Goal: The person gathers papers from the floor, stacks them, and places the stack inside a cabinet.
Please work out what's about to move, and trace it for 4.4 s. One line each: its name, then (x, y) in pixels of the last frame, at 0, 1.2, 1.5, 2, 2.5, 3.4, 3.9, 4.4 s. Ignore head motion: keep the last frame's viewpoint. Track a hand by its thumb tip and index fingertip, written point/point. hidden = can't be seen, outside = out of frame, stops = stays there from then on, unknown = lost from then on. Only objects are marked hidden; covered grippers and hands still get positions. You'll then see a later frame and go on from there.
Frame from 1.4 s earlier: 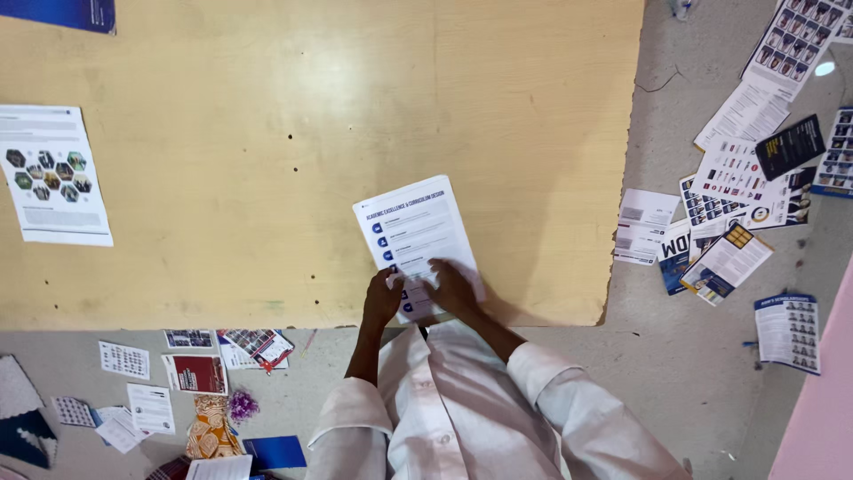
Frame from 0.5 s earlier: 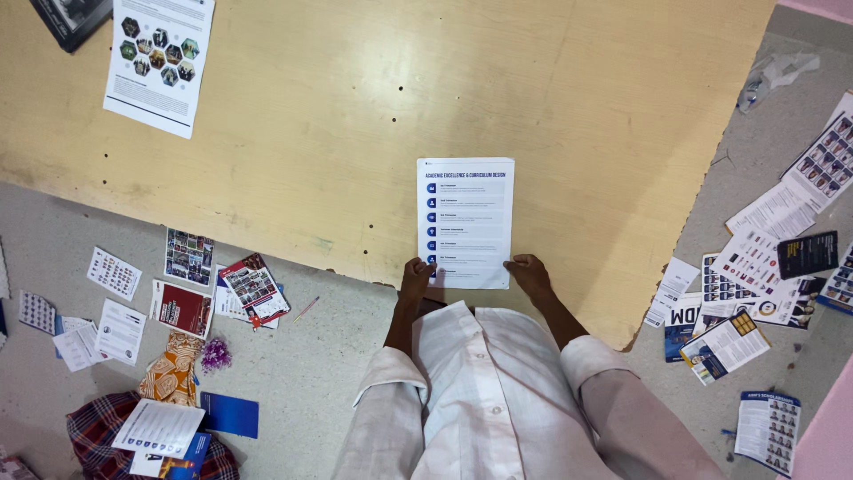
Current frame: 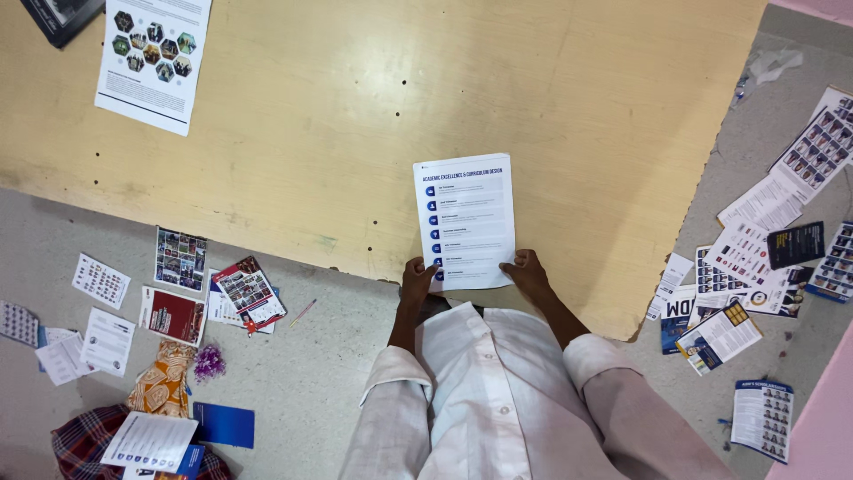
stack of printed papers: (465, 221) (322, 277) (288, 325) (201, 317) (151, 281) (68, 138) (59, 86) (130, 79)
left hand: (441, 257)/(423, 249) (309, 332)/(312, 319) (281, 364)/(284, 353) (209, 379)/(210, 368) (94, 310)/(99, 301) (23, 166)/(38, 161) (19, 111)/(27, 113) (85, 107)/(94, 105)
right hand: (499, 264)/(517, 251) (382, 304)/(387, 308) (332, 331)/(338, 329) (261, 326)/(266, 320) (167, 262)/(175, 260) (112, 197)/(129, 184) (132, 182)/(142, 184) (189, 118)/(198, 120)

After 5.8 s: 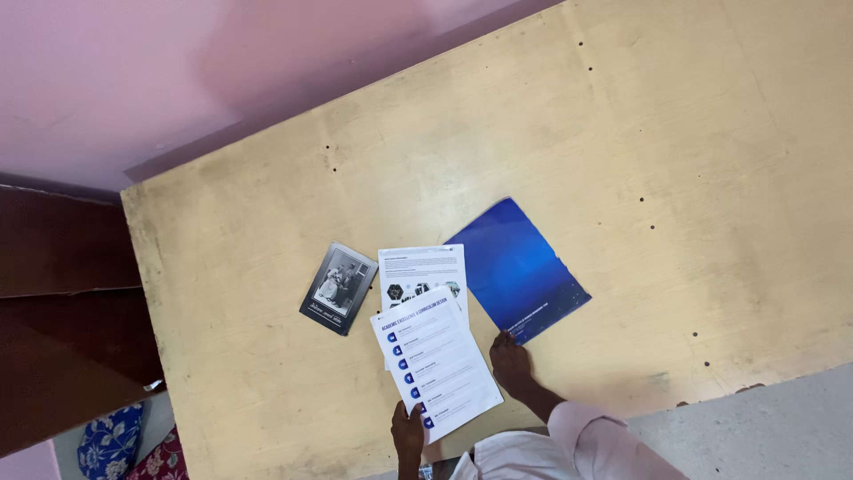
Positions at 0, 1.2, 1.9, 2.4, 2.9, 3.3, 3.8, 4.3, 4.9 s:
stack of printed papers: (436, 363) (412, 404) (374, 367) (342, 397) (361, 388) (385, 390) (398, 403) (373, 426) (379, 414)
blue glossy sheet: (517, 272) (523, 297) (545, 320) (393, 350) (387, 352) (398, 366) (407, 386) (382, 414) (385, 404)
white sheet with hexagon photos: (422, 283) (422, 283) (422, 283) (422, 283) (422, 283) (422, 283) (422, 283) (431, 305) (435, 305)
left hand: (419, 398)/(417, 399) (398, 444)/(394, 439) (357, 408)/(358, 395) (332, 440)/(340, 422) (335, 444)/(349, 426) (378, 439)/(375, 418) (384, 455)/(380, 433) outside/(357, 472) (371, 479)/(360, 460)
right hand: (499, 352)/(500, 326) (550, 345)/(586, 331) (558, 408)/(557, 393) (435, 416)/(436, 400) (434, 412)/(435, 392) (444, 423)/(438, 396) (458, 420)/(458, 415) (448, 365)/(476, 352) (457, 371)/(481, 348)

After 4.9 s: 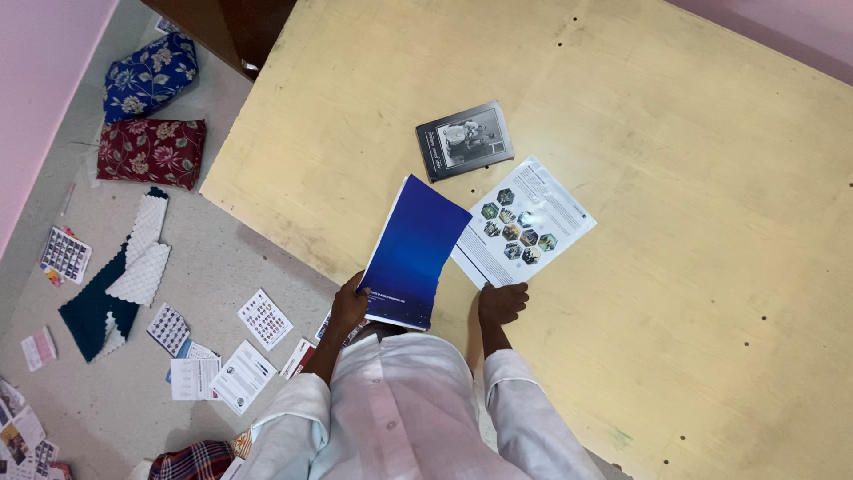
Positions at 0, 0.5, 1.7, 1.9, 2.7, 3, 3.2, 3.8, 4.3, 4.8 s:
stack of printed papers: (412, 255) (416, 249) (461, 254) (453, 261) (442, 278) (438, 274) (432, 273) (410, 266) (416, 263) (398, 225)
blue glossy sheet: (414, 253) (419, 248) (430, 240) (419, 240) (487, 232) (487, 240) (481, 243) (452, 229) (457, 211) (449, 179)
white sheet with hexagon photos: (520, 225) (546, 274) (482, 260) (463, 268) (437, 282) (432, 279) (424, 277) (399, 268) (405, 267) (383, 237)
left hand: (367, 289)/(368, 270) (379, 288)/(378, 269) (423, 283)/(425, 266) (418, 290)/(421, 275) (409, 300)/(410, 293) (404, 297)/(407, 291) (397, 294)/(400, 287) (375, 283)/(380, 286) (385, 289)/(385, 284) (364, 279)/(361, 270)
right hand: (486, 285)/(521, 288) (530, 334)/(571, 340) (505, 312)/(508, 304) (488, 316)/(490, 311) (465, 326)/(481, 336) (463, 324)/(473, 324) (461, 322)/(463, 316) (451, 311)/(451, 303) (455, 307)/(455, 297) (449, 267)/(447, 257)

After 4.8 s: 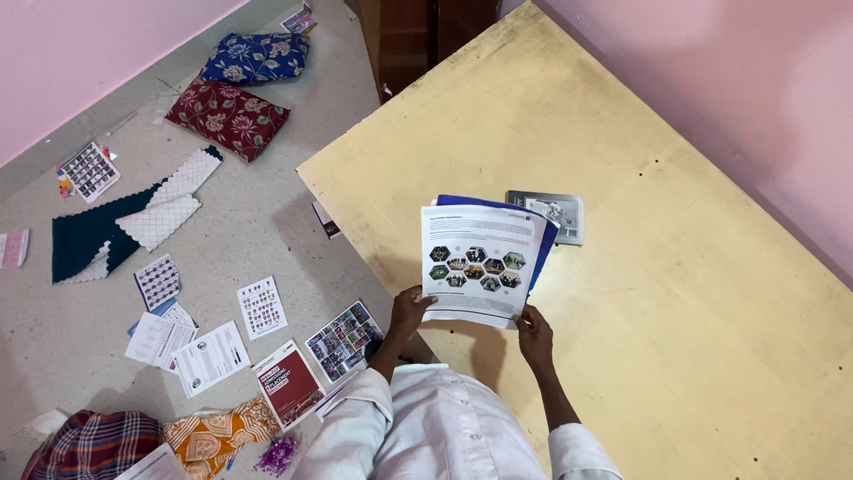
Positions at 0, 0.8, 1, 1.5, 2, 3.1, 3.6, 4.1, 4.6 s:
stack of printed papers: (484, 263) (449, 274) (438, 292) (434, 277) (360, 265) hidden hidden (175, 7) (179, 9)
blue glossy sheet: (545, 243) (457, 223) (450, 257) hidden hidden hidden hidden hidden hidden
white sheet with hexagon photos: (478, 267) (447, 281) (431, 308) (432, 280) (360, 269) hidden hidden (175, 10) (177, 6)
left hand: (436, 297)/(434, 289) (413, 286)/(410, 266) (399, 287)/(402, 280) (393, 275)/(398, 263) (322, 266)/(327, 264) unknown
right hand: (516, 315)/(515, 306) (474, 289)/(479, 275) (464, 290)/(469, 279) (456, 280)/(459, 273) (390, 268)/(393, 253) unknown

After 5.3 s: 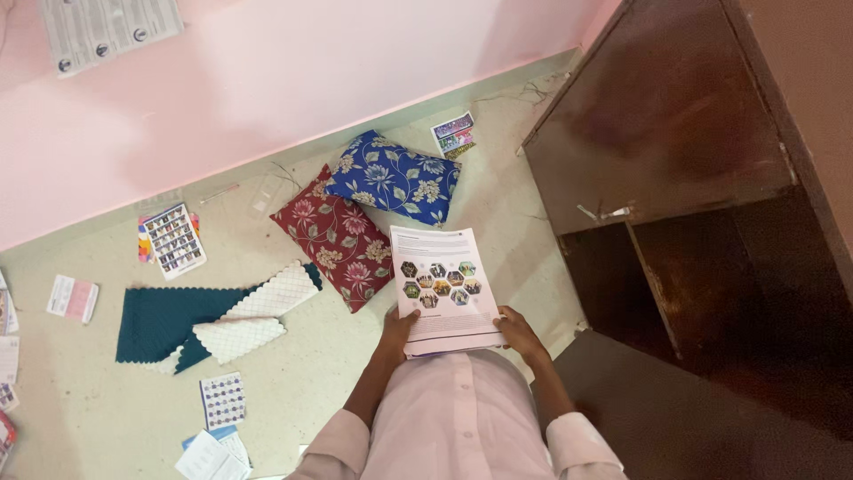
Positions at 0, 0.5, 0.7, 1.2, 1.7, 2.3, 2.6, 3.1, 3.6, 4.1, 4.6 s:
stack of printed papers: (444, 292) (477, 228) (477, 184) (433, 195) (429, 164) (419, 168) (418, 151) (425, 141) (427, 173) (456, 201) (429, 191)
white sheet with hexagon photos: (443, 285) (475, 224) (473, 181) (428, 193) (426, 161) (417, 166) (417, 148) (408, 133) (400, 153) (416, 183) (363, 181)
small torn photo flyer: (454, 135) (454, 135) (454, 135) (454, 135) (454, 135) (451, 136) (436, 107) (429, 124) (420, 164) (443, 194) (412, 186)
left hand: (418, 311)/(415, 301) (454, 245)/(453, 237) (455, 212)/(454, 208) (418, 212)/(418, 213) (420, 181)/(418, 180) (414, 180)/(412, 180) (417, 164)/(414, 163) (415, 156)/(423, 159) (428, 189)/(426, 188) (452, 220)/(448, 219) (435, 219)/(429, 217)
right hand: (495, 319)/(489, 316) (524, 252)/(522, 249) (530, 203)/(529, 200) (483, 193)/(481, 194) (469, 148)/(468, 149) (459, 133)/(463, 129) (445, 135)/(443, 123) (433, 163)/(428, 155) (436, 180)/(436, 179) (496, 182)/(493, 187) (468, 160)/(465, 162)

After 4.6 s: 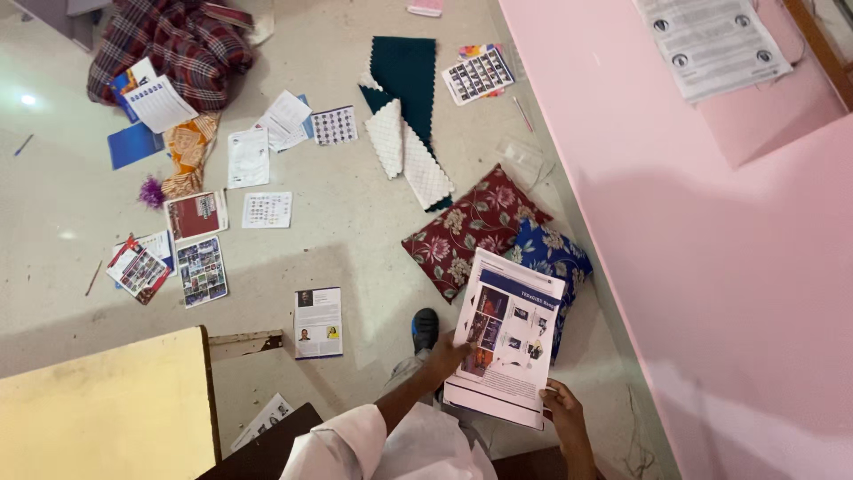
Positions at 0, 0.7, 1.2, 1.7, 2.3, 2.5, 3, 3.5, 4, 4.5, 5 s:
stack of printed papers: (505, 339) (435, 307) (336, 299) (274, 247) (276, 181) (270, 145) (181, 71) (211, 48) outside outside outside
white sheet with hexagon photos: (517, 267) (438, 232) (324, 236) (241, 195) (236, 142) (240, 102) (156, 18) (187, 3) outside outside outside
small torn photo flyer: (509, 324) (424, 297) (315, 289) (242, 232) (245, 161) (242, 126) (141, 33) (177, 7) outside outside outside
left hand: (473, 346)/(477, 338) (396, 321)/(403, 312) (299, 317)/(307, 311) (246, 271)/(253, 264) (254, 200)/(261, 196) (245, 162)/(253, 159) (160, 93)/(171, 94) (185, 55)/(195, 61) outside outside outside
right hand: (540, 388)/(540, 381) (461, 352)/(467, 345) (378, 329)/(385, 320) (330, 249)/(335, 243) (322, 168)/(326, 170) (316, 142)/(320, 144) (222, 61)/(231, 64) (258, 42)/(263, 45) outside outside outside

